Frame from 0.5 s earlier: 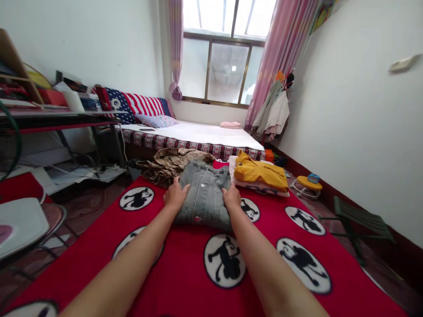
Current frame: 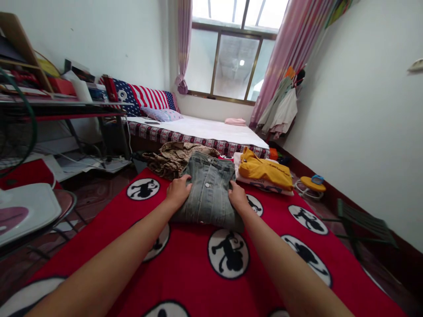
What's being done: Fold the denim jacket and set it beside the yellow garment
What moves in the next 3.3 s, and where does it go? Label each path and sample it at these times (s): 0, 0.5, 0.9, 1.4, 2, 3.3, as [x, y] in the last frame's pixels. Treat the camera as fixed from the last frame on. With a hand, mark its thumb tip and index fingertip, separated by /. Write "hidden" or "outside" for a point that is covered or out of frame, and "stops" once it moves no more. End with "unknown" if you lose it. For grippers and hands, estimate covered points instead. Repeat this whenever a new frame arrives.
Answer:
blue denim jacket: [208, 191] [214, 214] [210, 220] [207, 199] stops
left hand: [191, 184]/[191, 178] [185, 220]/[187, 201] [194, 209]/[189, 189] [210, 173]/[207, 165] [213, 188]/[211, 180] [205, 183]/[201, 175]
right hand: [231, 190]/[230, 181] [248, 216]/[249, 200] [235, 217]/[241, 194] [223, 181]/[225, 171] [214, 177]/[215, 167] [214, 181]/[217, 175]

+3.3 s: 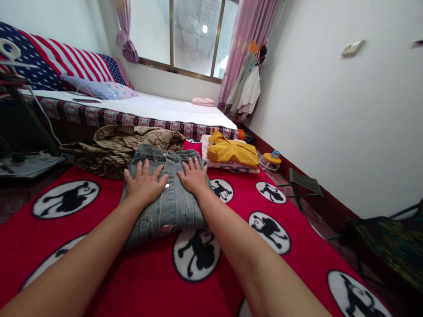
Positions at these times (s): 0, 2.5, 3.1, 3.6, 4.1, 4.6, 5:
blue denim jacket: [165, 194] [222, 96] [228, 150] [233, 150] stops
brown patterned garment: [122, 147] [122, 147] [122, 147] [122, 147] [122, 147] [139, 145] [140, 144]
left hand: [166, 174]/[161, 165] [100, 198]/[105, 189] [115, 198]/[114, 190] [128, 201]/[121, 189] [135, 187]/[136, 161] [134, 163]/[142, 148] [137, 147]/[134, 136]
right hand: [178, 171]/[183, 163] [259, 79]/[261, 88] [236, 132]/[239, 128] [220, 154]/[220, 148] [178, 200]/[173, 201] [179, 204]/[173, 205] [181, 198]/[174, 200]

